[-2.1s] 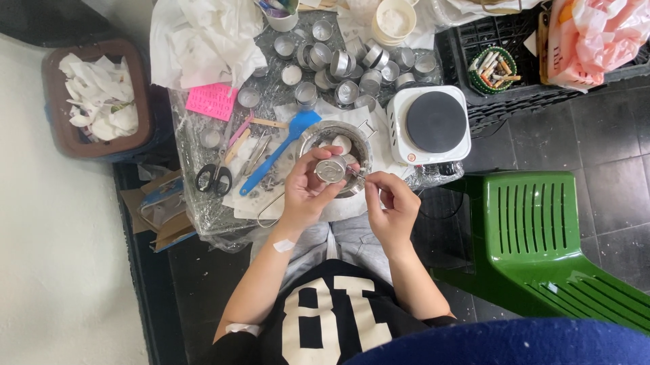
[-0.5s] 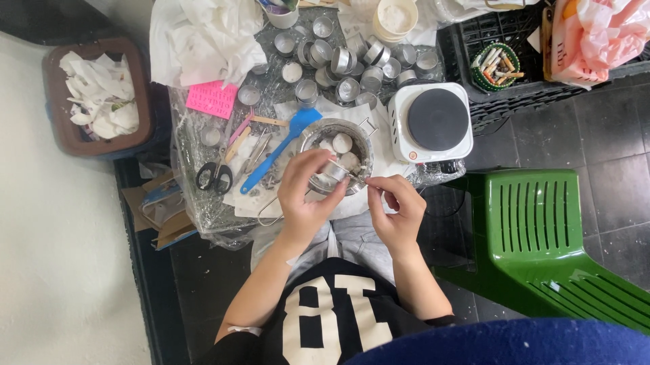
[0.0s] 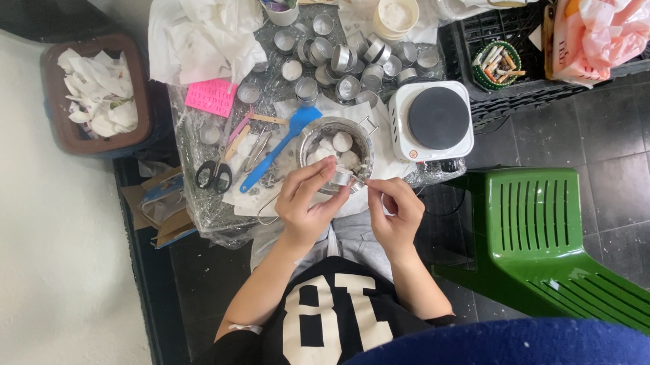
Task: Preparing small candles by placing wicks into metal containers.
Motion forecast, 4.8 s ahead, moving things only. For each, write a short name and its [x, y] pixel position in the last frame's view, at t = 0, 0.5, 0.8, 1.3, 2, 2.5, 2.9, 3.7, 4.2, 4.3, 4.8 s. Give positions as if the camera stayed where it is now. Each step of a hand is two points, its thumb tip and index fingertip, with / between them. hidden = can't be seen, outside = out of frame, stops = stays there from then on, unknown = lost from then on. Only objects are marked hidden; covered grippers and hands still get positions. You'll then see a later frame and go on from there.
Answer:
tealight tin with white wax: [341, 175] [344, 177] [347, 178] [342, 178] [332, 153] [332, 150] [330, 153] [336, 171] [341, 161] [347, 161] [368, 168]
thin metal pick tool: [361, 181] [361, 181] [362, 182] [378, 170] [375, 159] [380, 166] [385, 169] [360, 185] [361, 172] [361, 171] hidden
left hand: [346, 180]/[332, 166] [347, 180]/[334, 164] [350, 183]/[339, 166] [352, 185]/[336, 162] [339, 164]/[329, 138] [341, 161]/[331, 136] [336, 165]/[330, 138] [352, 173]/[352, 169] [327, 155]/[345, 150] [332, 161]/[349, 141] [340, 168]/[341, 154]
right hand: [370, 186]/[370, 182] [369, 185]/[371, 181] [370, 185]/[371, 181] [385, 179]/[388, 174] [384, 168]/[384, 160] [391, 176]/[390, 167] [396, 177]/[396, 171] [369, 186]/[370, 181] [379, 179]/[371, 170] [367, 181]/[365, 165] [366, 183]/[367, 161]

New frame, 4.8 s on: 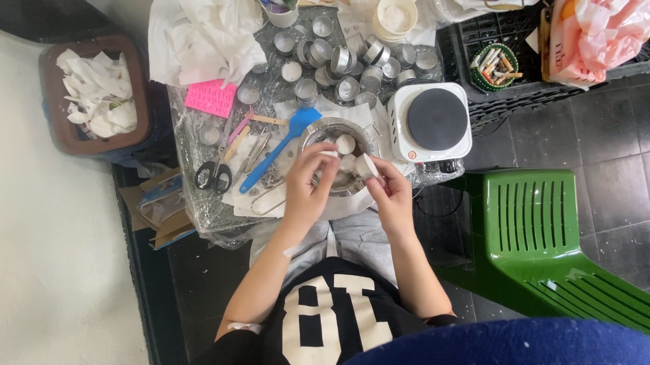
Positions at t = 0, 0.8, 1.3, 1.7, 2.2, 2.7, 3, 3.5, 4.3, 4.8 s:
tealight tin with white wax: [367, 167] [374, 175] [368, 173] [359, 169] [327, 175] [325, 178] [325, 182] [325, 188] [334, 190] [332, 194]
thin metal pick tool: hidden hidden hidden hidden [354, 184] [345, 185] [354, 194] [343, 190] stops
left hand: [339, 167]/[340, 153] [370, 188]/[359, 170] [332, 163]/[338, 158] [328, 166]/[332, 139] [310, 163]/[337, 160] [304, 167]/[332, 165] [307, 174]/[330, 168] [306, 180]/[331, 174] [316, 181]/[338, 178] [312, 180]/[340, 184]
right hand: [365, 182]/[366, 160] [395, 176]/[360, 184] [387, 179]/[358, 177] [352, 187]/[364, 158] [371, 182]/[363, 170] [357, 200]/[354, 188] [354, 200]/[351, 192] [353, 202]/[348, 197] [354, 199]/[351, 195] [355, 200]/[354, 197]

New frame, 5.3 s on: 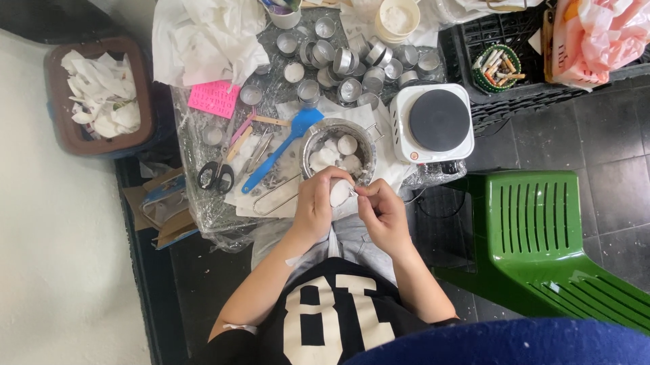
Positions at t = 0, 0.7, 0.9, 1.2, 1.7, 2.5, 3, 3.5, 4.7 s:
tealight tin with white wax: [340, 192] [335, 190] [342, 193] [339, 178] [333, 173] [334, 170] [325, 166] [332, 165] [324, 170]
thin metal pick tool: [353, 189] [352, 191] [355, 193] [352, 176] [346, 173] [344, 172] [355, 173] [381, 149] [340, 169]
left hand: [323, 173]/[347, 183] [316, 171]/[345, 181] [323, 173]/[349, 184] [324, 161]/[347, 172] [318, 156]/[341, 166] [321, 156]/[339, 160] [306, 153]/[329, 155] [328, 161]/[335, 154] [306, 161]/[330, 158]
right hand: [360, 198]/[360, 196] [362, 194]/[357, 190] [367, 195]/[361, 194] [358, 188]/[361, 189] [351, 182]/[359, 186] [347, 181]/[355, 187] [365, 172]/[364, 179] [344, 167]/[370, 170] [348, 174]/[346, 174]

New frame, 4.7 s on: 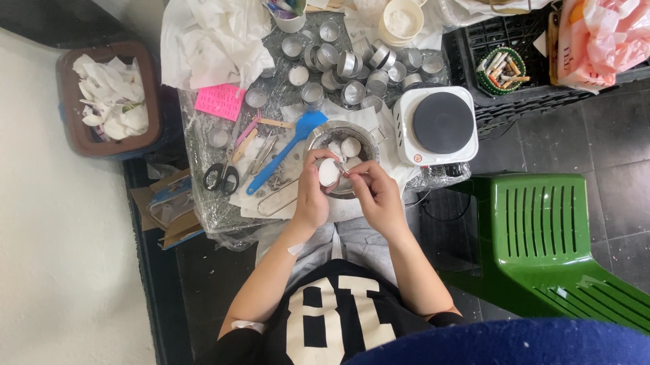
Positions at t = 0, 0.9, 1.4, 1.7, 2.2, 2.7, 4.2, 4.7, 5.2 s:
thin metal pick tool: [343, 172] [343, 176] [344, 179] [346, 179] [347, 179] [342, 172] [368, 151] [343, 166] [340, 170]
left hand: [310, 163]/[334, 161] [306, 162]/[334, 167] [309, 162]/[338, 174] [314, 161]/[339, 176] [321, 159]/[343, 180] [324, 163]/[340, 163] [302, 156]/[334, 162] [308, 161]/[336, 156] [305, 163]/[336, 166]
right hand: [352, 177]/[350, 177] [352, 183]/[356, 183] [353, 184]/[357, 186] [353, 184]/[358, 186] [352, 185]/[357, 186] [348, 183]/[352, 183] [369, 162]/[369, 162] [353, 177]/[354, 170] [350, 180]/[350, 176]

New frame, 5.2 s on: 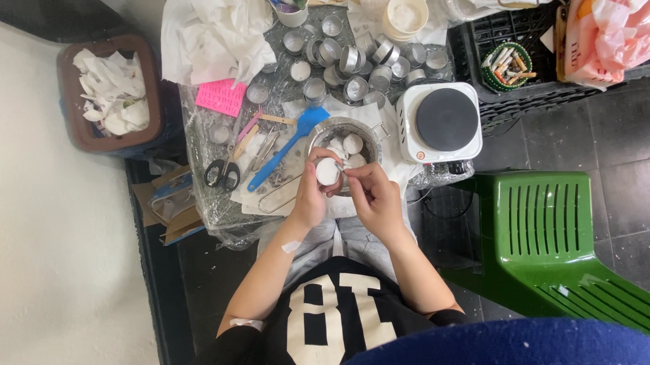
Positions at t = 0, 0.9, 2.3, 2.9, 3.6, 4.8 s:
tealight tin with white wax: [327, 171] [326, 175] [339, 157] [345, 163] [339, 163] [329, 161]
thin metal pick tool: [341, 168] [340, 172] [346, 159] [351, 171] [350, 174] [360, 147]
left hand: [306, 161]/[337, 164] [306, 157]/[336, 172] [331, 156]/[341, 142] [351, 176]/[338, 151] [349, 176]/[341, 152] [339, 175]/[334, 144]
right hand: [351, 179]/[352, 174] [346, 181]/[349, 178] [352, 167]/[353, 166] [357, 178]/[359, 179] [360, 179]/[360, 181] [373, 168]/[365, 148]

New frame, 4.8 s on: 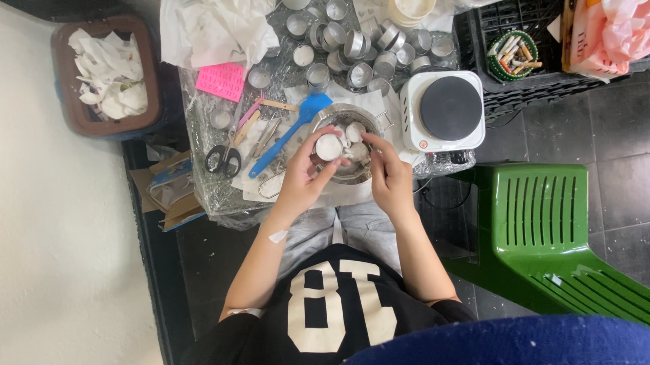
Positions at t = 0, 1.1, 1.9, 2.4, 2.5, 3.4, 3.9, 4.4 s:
tealight tin with white wax: [328, 147] [329, 157] [333, 166] [336, 168] [336, 168] [341, 162] [337, 152] [330, 147]
thin metal pick tool: [361, 133] [347, 157] [350, 166] [351, 165] [350, 165] [351, 160] [348, 157] [361, 158]
left hand: [339, 162]/[334, 129] [315, 155]/[333, 140] [323, 164]/[335, 151] [322, 158]/[343, 157] [323, 157]/[344, 157] [336, 148]/[346, 155] [345, 152]/[339, 145] [342, 154]/[333, 132]
right hand: [373, 155]/[366, 134] [358, 165]/[354, 163] [358, 169]/[355, 169] [358, 177]/[358, 173] [359, 177]/[359, 173] [358, 168]/[360, 165] [354, 166]/[356, 163] [358, 163]/[357, 155]

